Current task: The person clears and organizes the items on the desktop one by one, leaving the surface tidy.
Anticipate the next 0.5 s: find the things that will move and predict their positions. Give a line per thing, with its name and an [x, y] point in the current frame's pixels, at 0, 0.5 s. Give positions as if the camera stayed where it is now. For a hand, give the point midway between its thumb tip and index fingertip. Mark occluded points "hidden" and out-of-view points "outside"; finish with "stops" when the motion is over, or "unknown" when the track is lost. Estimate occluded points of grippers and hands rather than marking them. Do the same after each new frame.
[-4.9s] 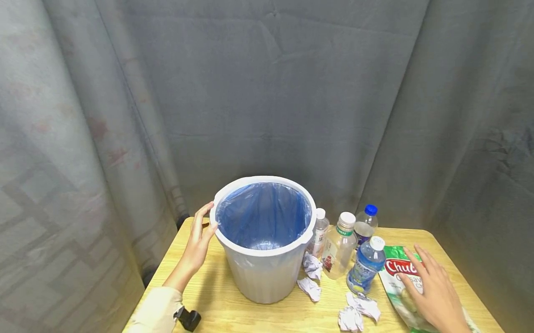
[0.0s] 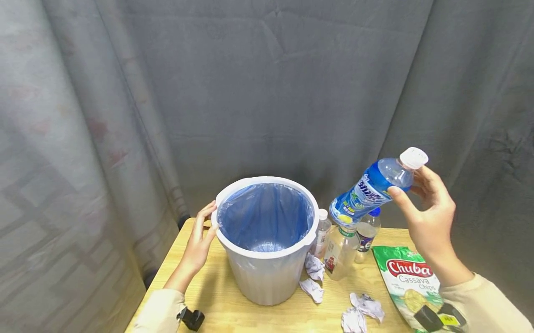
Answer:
blue-labelled drink bottle with white cap: [374, 190] [343, 174]
right hand: [408, 177] [376, 159]

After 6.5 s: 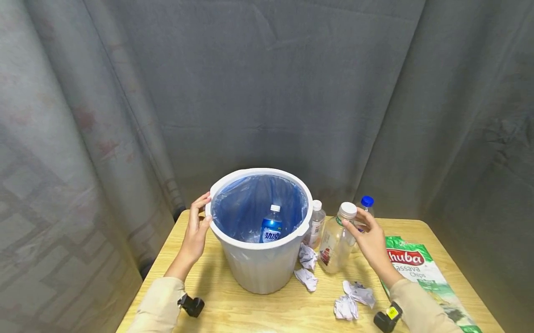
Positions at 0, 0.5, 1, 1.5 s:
clear tea bottle with green neck band: [338, 240] [342, 233] [352, 214] [360, 191]
right hand: [354, 216] [362, 205] [378, 179] [393, 145]

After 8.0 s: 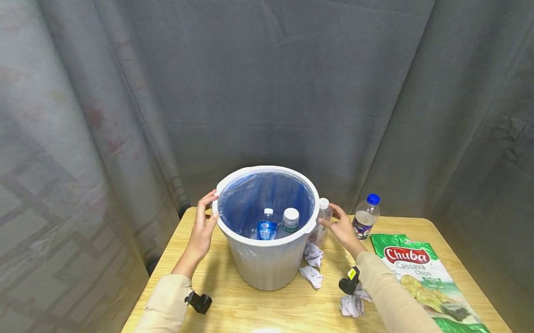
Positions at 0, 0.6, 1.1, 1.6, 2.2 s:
bottle with pale pink label and white cap: [321, 224] [325, 221] [337, 209] [356, 194] [367, 183]
right hand: [329, 214] [336, 210] [357, 200] [384, 182] [405, 165]

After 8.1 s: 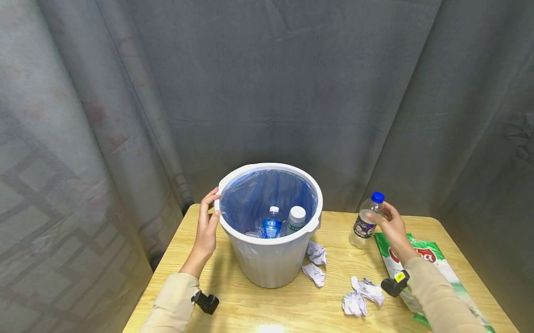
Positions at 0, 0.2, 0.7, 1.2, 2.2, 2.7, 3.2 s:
Pepsi bottle with blue cap: [366, 221] [367, 221] [369, 221] [376, 216] [403, 213] [393, 204] [355, 203]
right hand: [382, 208] [382, 208] [387, 206] [399, 202] [442, 194] [438, 175] [388, 163]

